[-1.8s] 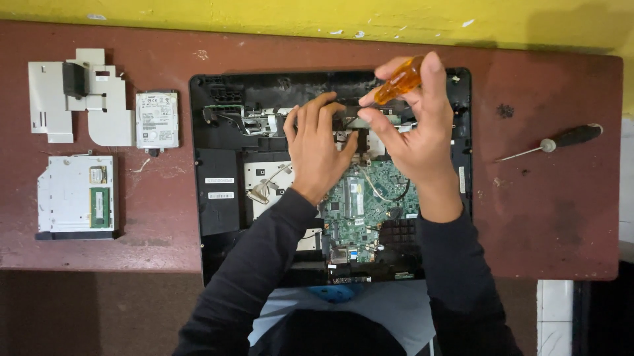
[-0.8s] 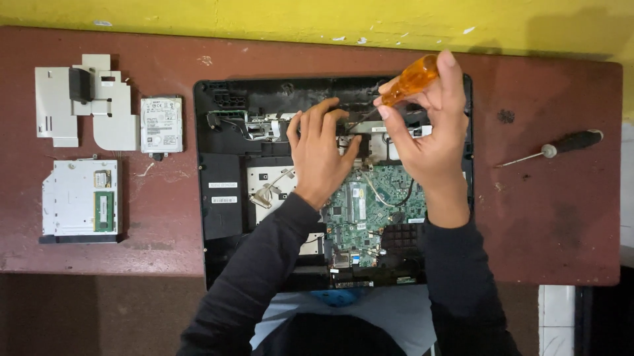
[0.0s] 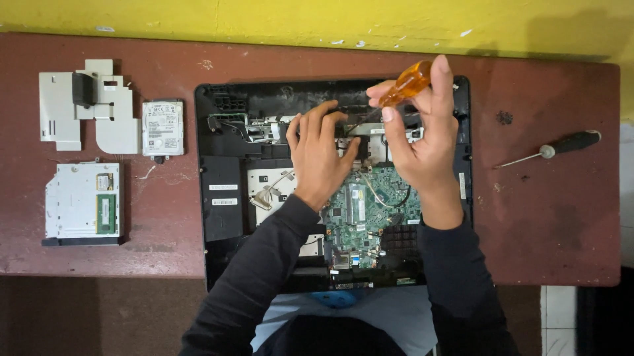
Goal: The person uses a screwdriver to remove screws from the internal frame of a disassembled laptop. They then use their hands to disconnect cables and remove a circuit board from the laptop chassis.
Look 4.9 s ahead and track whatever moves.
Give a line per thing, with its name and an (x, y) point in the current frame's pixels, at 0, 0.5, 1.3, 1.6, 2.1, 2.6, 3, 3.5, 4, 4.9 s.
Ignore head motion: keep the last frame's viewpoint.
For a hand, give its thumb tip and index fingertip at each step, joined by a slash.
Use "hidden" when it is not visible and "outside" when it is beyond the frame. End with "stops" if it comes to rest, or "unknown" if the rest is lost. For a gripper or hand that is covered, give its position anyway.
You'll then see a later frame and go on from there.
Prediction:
orange-handled screwdriver: (398, 92) (400, 85) (401, 85) (402, 84) (408, 82) (422, 79) (441, 79) outside (587, 275) (589, 262)
left hand: (355, 137)/(343, 120) (355, 137)/(343, 120) (355, 137)/(343, 121) (355, 137)/(343, 121) (354, 132)/(342, 123) (349, 129)/(344, 124) (345, 130)/(344, 126) (353, 130)/(350, 130) (350, 119)/(351, 119) (524, 188)/(528, 190)
right hand: (386, 106)/(440, 63) (393, 99)/(452, 56) (393, 100)/(444, 54) (393, 99)/(446, 55) (398, 98)/(459, 54) (411, 93)/(486, 52) (430, 93)/(526, 55) outside (599, 296)/(598, 304) (598, 284)/(603, 296)

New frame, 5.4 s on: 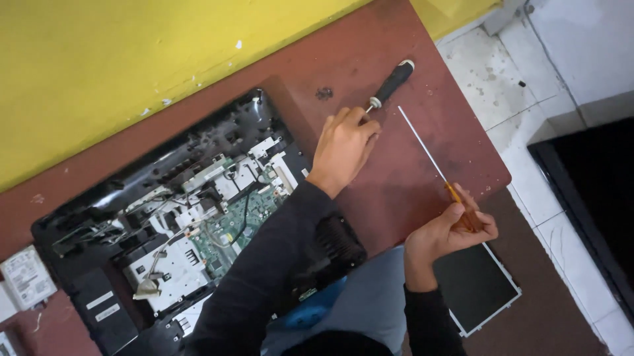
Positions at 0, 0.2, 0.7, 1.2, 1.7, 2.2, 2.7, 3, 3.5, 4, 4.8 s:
orange-handled screwdriver: (449, 186) (448, 186) (445, 186) (448, 188) (445, 192) (448, 195) (446, 192) (453, 194) (403, 92) (269, 75) (176, 91)
left hand: (376, 135)/(375, 137) (377, 136)/(375, 140) (376, 131)/(376, 141) (371, 125)/(377, 129) (362, 171)/(361, 162) (375, 171)/(382, 150) (371, 165)/(381, 148) (325, 209)/(325, 198) (216, 186)/(201, 162) (221, 189)/(213, 175) (212, 186)/(205, 168)
right hand: (462, 207)/(477, 213) (463, 208)/(479, 213) (460, 205)/(478, 213) (461, 206)/(480, 211) (467, 205)/(489, 216) (471, 212)/(487, 219) (468, 208)/(487, 214) (476, 211)/(489, 221) (430, 84)/(417, 76) (273, 46)/(279, 57) (172, 100)/(164, 58)

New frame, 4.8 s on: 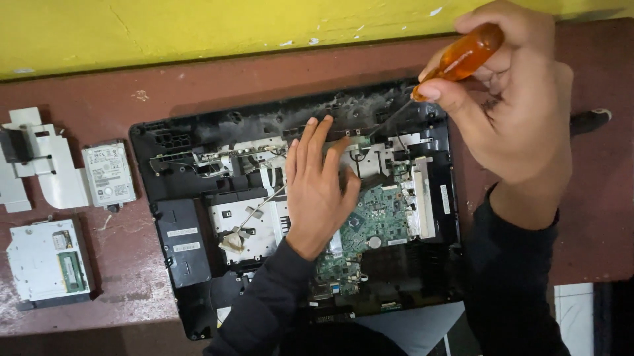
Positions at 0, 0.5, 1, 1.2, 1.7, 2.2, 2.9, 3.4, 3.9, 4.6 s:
orange-handled screwdriver: (442, 73) (436, 79) (417, 106) (424, 101) (409, 107) (419, 113) (420, 112) (418, 112) (418, 115) (417, 117)
right hand: (423, 80)/(463, 27) (407, 97)/(451, 41) (389, 121)/(435, 78) (398, 119)/(442, 74) (404, 127)/(412, 87) (450, 103)/(458, 82) (452, 103)/(452, 92) (452, 101)/(450, 95) (443, 110)/(462, 88) (458, 102)/(451, 96)

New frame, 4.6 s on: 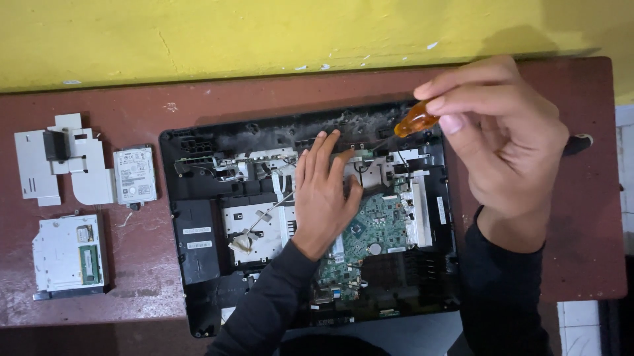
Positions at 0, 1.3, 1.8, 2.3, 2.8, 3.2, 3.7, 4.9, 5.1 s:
orange-handled screwdriver: (410, 123) (410, 118) (411, 121) (409, 129) (406, 132) (409, 135) (415, 130) (422, 115) (417, 114)
right hand: (444, 111)/(437, 106) (425, 110)/(441, 110) (424, 117)/(435, 111) (418, 141)/(429, 123) (413, 132)/(418, 120) (420, 146)/(431, 139) (420, 136)/(436, 118) (429, 121)/(431, 84) (409, 130)/(423, 84)

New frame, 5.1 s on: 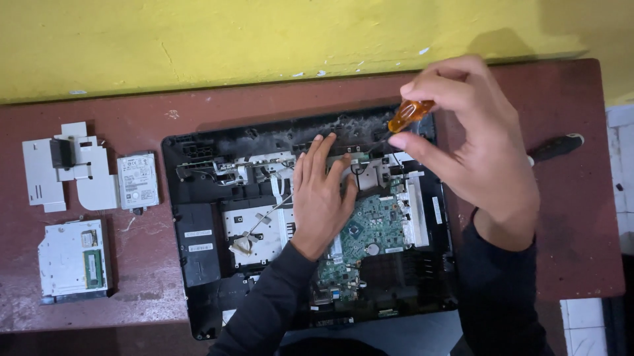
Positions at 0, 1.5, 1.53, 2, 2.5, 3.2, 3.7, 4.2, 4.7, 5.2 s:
orange-handled screwdriver: (403, 118) (413, 117) (413, 116) (405, 122) (400, 120) (409, 111) (412, 110) (422, 115) (427, 116) (458, 109)
right hand: (397, 133)/(407, 90) (396, 131)/(421, 82) (390, 134)/(421, 81) (389, 134)/(402, 88) (384, 142)/(405, 85) (394, 128)/(408, 71) (397, 126)/(415, 68) (404, 127)/(440, 66) (401, 130)/(447, 63) (430, 112)/(511, 50)

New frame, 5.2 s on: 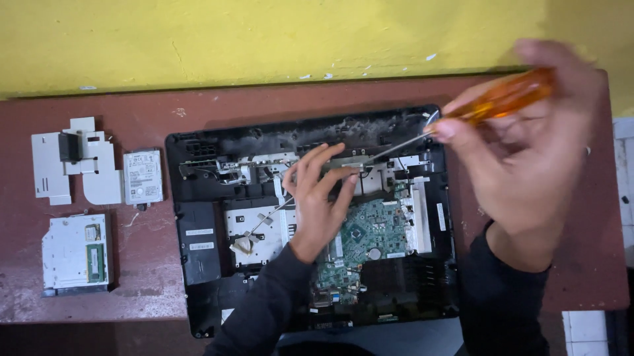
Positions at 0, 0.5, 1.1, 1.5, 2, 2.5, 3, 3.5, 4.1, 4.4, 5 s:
orange-handled screwdriver: (470, 113) outside (542, 293) (522, 282) (527, 282) (539, 306) (496, 281) stops
left hand: (356, 176)/(355, 174) (367, 184)/(377, 183) (386, 348)/(389, 337) outside outside (426, 334)/(425, 329) (454, 310)/(444, 306) (453, 322)/(442, 321) (472, 317)/(460, 320) (477, 300)/(469, 306) (464, 284)/(460, 287)
right hand: (440, 115)/(525, 55) outside (565, 298)/(604, 309) (546, 288)/(587, 301) (551, 289)/(589, 303) (544, 311)/(573, 337) (497, 288)/(517, 296) (483, 329)/(490, 319) (456, 317)/(449, 309) (461, 305)/(459, 304) (530, 214)/(531, 211)

